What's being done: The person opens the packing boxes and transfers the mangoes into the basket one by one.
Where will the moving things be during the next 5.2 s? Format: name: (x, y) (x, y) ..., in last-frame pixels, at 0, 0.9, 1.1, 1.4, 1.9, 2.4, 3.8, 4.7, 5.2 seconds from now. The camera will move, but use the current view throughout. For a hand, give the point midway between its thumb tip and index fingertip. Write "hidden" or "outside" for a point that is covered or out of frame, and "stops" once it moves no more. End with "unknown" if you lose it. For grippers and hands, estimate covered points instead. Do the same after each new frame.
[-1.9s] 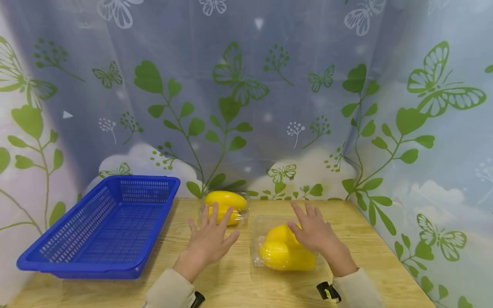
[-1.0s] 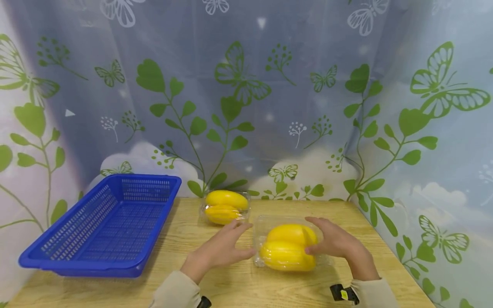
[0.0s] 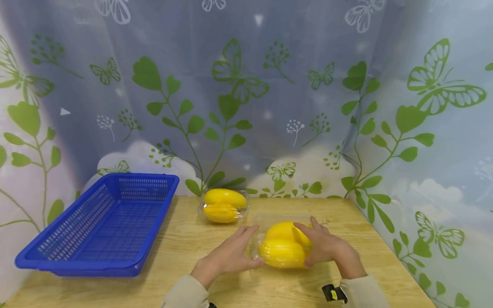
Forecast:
right hand: (296, 240) (296, 239) (297, 239) (297, 238) (297, 238) (297, 239) (297, 238) (301, 232) (303, 228)

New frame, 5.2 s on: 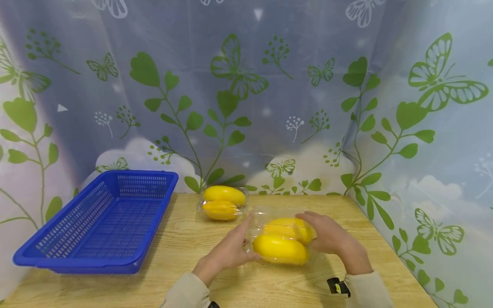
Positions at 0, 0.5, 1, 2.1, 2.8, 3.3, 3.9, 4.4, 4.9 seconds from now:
left hand: (256, 228) (254, 228) (257, 240) (258, 241) stops
right hand: (302, 226) (306, 215) (314, 200) (315, 214) (311, 226) stops

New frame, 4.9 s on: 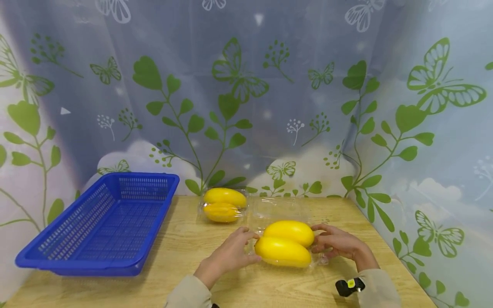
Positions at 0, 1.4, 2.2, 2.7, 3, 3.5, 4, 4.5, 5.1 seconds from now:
left hand: (261, 245) (274, 234) (281, 240) (282, 244) (282, 244) (282, 244) (284, 245) (285, 243) (283, 237)

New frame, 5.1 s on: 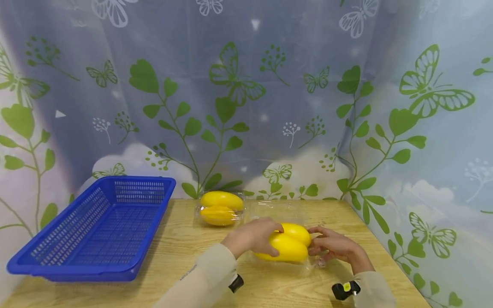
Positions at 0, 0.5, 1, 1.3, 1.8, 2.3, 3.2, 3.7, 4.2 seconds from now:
yellow mango: (280, 248) (275, 241) (266, 237) (261, 236) (256, 234) (246, 229) (226, 227) (216, 218) (208, 214)
left hand: (280, 239) (273, 233) (264, 229) (261, 229) (257, 227) (247, 222) (228, 217) (218, 209) (209, 202)

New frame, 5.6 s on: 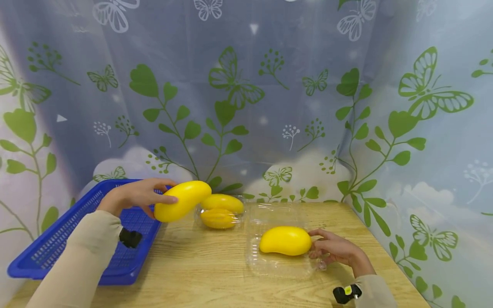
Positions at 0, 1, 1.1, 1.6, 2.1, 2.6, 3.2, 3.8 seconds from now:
yellow mango: (182, 201) (166, 197) (164, 197) (154, 196) (148, 197) (138, 199) (129, 205) (124, 207)
left hand: (184, 192) (170, 188) (168, 188) (158, 188) (151, 188) (140, 190) (131, 195) (129, 197)

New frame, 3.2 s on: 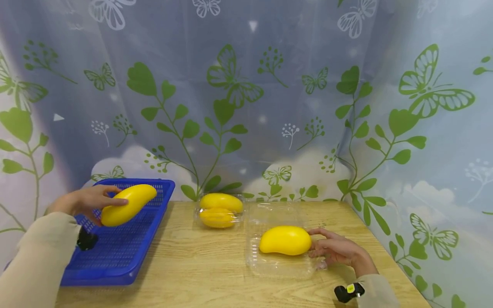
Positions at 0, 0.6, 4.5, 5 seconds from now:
yellow mango: (128, 204) (122, 207) hidden (109, 217)

